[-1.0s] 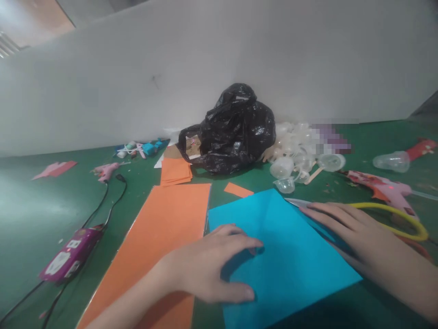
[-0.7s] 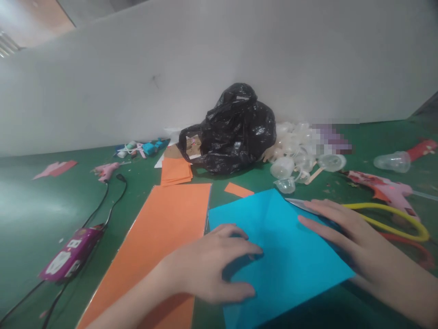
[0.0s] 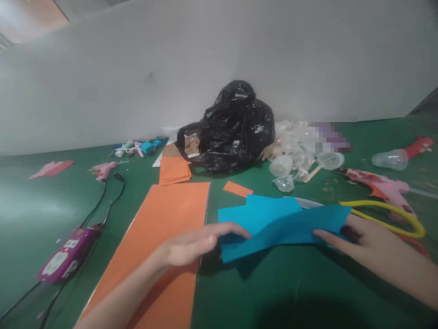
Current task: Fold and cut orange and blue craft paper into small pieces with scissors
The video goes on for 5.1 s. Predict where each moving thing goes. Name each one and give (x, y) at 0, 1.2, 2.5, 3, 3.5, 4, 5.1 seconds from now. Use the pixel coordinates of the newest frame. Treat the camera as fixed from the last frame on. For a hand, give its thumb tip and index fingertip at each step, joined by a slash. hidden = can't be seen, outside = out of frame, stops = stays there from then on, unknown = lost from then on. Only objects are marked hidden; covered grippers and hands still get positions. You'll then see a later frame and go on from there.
large blue craft paper sheet: (279, 231) (274, 231) (272, 237) stops
left hand: (219, 241)/(251, 240) (239, 241)/(240, 249) (242, 241)/(240, 220) (240, 240)/(241, 219) (239, 239)/(241, 220) (237, 238)/(239, 219) (240, 250)/(262, 238)
right hand: (311, 227)/(305, 225) (311, 231)/(318, 242) (302, 221)/(300, 204) (299, 213)/(297, 197) (293, 213)/(291, 198) (294, 211)/(290, 200) (294, 210)/(286, 200)

